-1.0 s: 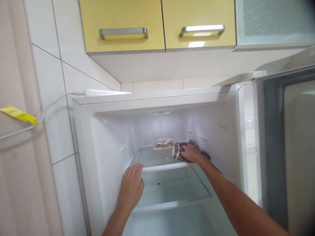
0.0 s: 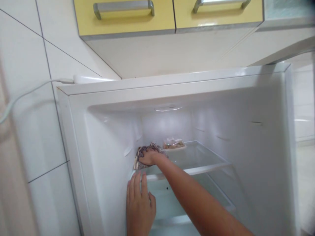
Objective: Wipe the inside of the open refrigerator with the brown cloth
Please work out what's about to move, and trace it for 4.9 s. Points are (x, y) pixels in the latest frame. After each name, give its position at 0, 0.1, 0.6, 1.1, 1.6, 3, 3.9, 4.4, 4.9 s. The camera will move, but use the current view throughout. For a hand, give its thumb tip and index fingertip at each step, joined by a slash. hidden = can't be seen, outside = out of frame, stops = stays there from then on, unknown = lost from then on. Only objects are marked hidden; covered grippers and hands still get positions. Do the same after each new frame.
brown patterned cloth: (149, 155) (150, 153) (149, 155) (172, 167) (205, 162) (210, 157) (216, 139) (201, 134) (201, 135)
right hand: (138, 160)/(142, 153) (139, 158)/(143, 151) (138, 162)/(143, 155) (164, 172)/(164, 166) (192, 166)/(191, 160) (205, 159)/(202, 159) (211, 148)/(205, 142) (194, 141)/(193, 137) (195, 142)/(194, 141)

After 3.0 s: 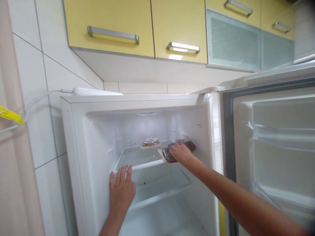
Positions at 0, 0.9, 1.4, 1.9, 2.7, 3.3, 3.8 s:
brown patterned cloth: (176, 150) (183, 138) (174, 135) (173, 136) (183, 123) (170, 122) (170, 126)
right hand: (173, 152)/(172, 152) (179, 145)/(176, 141) (168, 141)/(168, 138) (168, 141)/(169, 141) (179, 128)/(179, 127) (167, 125)/(168, 125) (166, 131)/(167, 127)

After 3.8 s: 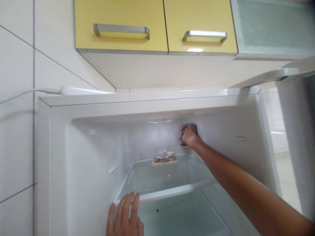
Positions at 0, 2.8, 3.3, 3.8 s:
brown patterned cloth: (188, 135) (156, 133) (179, 142) (159, 131)
right hand: (183, 141)/(183, 137) (159, 136)/(154, 131) (173, 145)/(176, 142) (156, 134)/(158, 129)

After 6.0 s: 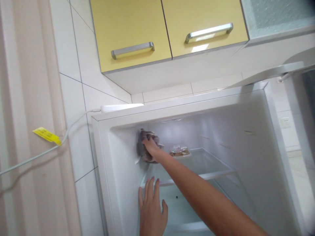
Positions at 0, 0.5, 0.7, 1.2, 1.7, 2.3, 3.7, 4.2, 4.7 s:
brown patterned cloth: (145, 150) (141, 151) (142, 152) (133, 168) (142, 156) (149, 146) (122, 148) (144, 139) (148, 141)
left hand: (156, 200)/(159, 181) (151, 157)/(154, 151) (148, 160)/(150, 152) (138, 176)/(141, 165) (149, 158)/(149, 152) (154, 149)/(154, 148) (136, 150)/(137, 143) (150, 140)/(149, 134) (153, 141)/(152, 137)

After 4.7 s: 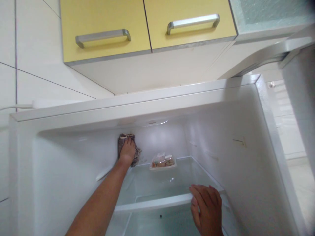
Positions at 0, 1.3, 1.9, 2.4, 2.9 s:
brown patterned cloth: (128, 149) (76, 205) (124, 162) (129, 158) (111, 179)
left hand: (134, 148)/(135, 144) (87, 220)/(103, 199) (132, 169)/(133, 169) (136, 162)/(138, 163) (122, 186)/(125, 185)

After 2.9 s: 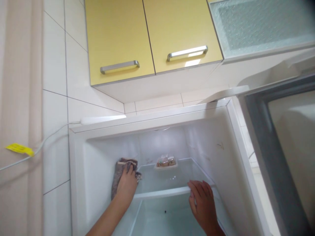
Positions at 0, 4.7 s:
brown patterned cloth: (125, 176) (184, 141)
left hand: (134, 181)/(136, 181) (170, 125)/(182, 128)
right hand: (194, 194)/(187, 185) (185, 145)/(184, 141)

